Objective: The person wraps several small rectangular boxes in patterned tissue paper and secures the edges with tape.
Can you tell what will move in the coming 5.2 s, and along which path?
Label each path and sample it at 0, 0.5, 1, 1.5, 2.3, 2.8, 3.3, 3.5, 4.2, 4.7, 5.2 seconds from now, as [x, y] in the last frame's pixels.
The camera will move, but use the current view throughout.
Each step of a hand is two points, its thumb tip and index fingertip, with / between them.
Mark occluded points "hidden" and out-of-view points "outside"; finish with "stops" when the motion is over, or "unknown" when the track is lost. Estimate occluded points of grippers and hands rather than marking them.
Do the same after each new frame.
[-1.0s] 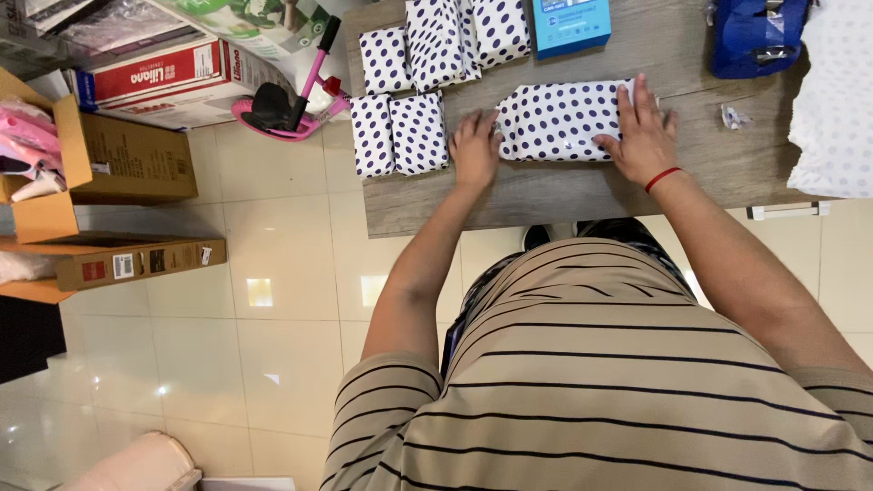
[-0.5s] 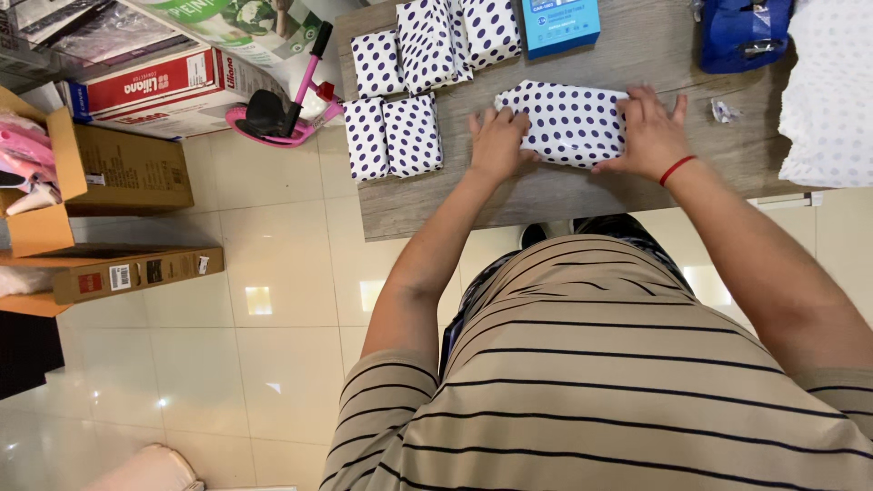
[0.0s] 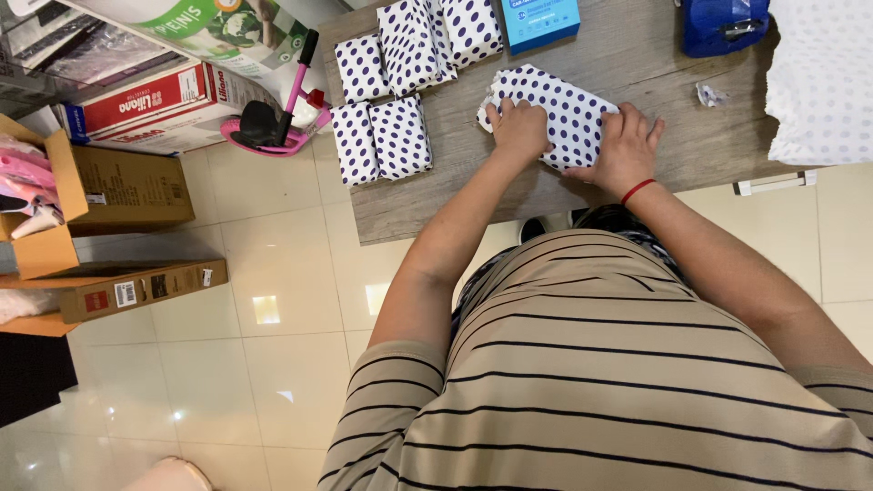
white polka-dot tissue paper sheet: [557, 117] [553, 123] [539, 129] [538, 148] [546, 142] [541, 146] [531, 141] [537, 134] [535, 131] [539, 129] [655, 94]
blue Inova charger box: hidden hidden hidden hidden hidden [582, 117] [582, 123] [581, 117] outside outside outside
left hand: [548, 148]/[537, 131] [547, 164]/[549, 165] [531, 192]/[495, 131] [501, 182]/[477, 119] [515, 64]/[522, 68] [502, 79]/[500, 85] [533, 148]/[510, 90] [531, 148]/[508, 100] [519, 168]/[501, 130] [517, 165]/[499, 133] [504, 146]/[466, 117]
right hand: [569, 174]/[606, 116] [583, 161]/[606, 118] [544, 178]/[554, 105] [558, 175]/[569, 105] [551, 86]/[561, 17] [565, 80]/[585, 21] [623, 73]/[641, 35] [578, 121]/[574, 98] [498, 4]/outside [616, 109]/[662, 78] [787, 101]/[807, 111]

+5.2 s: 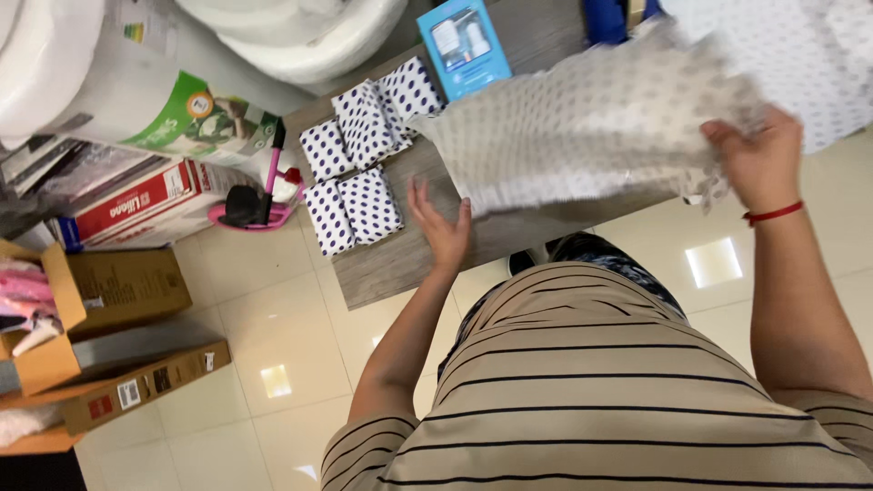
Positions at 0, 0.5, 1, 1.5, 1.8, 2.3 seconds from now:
white polka-dot tissue paper sheet: [593, 130] [803, 61] [794, 32] [724, 64] [704, 94] [704, 94]
left hand: [464, 199]/[425, 180] [669, 3]/[656, 14] outside [474, 131]/[470, 111] [385, 147]/[348, 141] [373, 137]/[311, 129]
right hand: [704, 123]/[722, 129] [850, 136]/outside [822, 122]/[855, 100] [710, 73]/[746, 44] [507, 159]/[499, 145] [480, 184]/[473, 173]

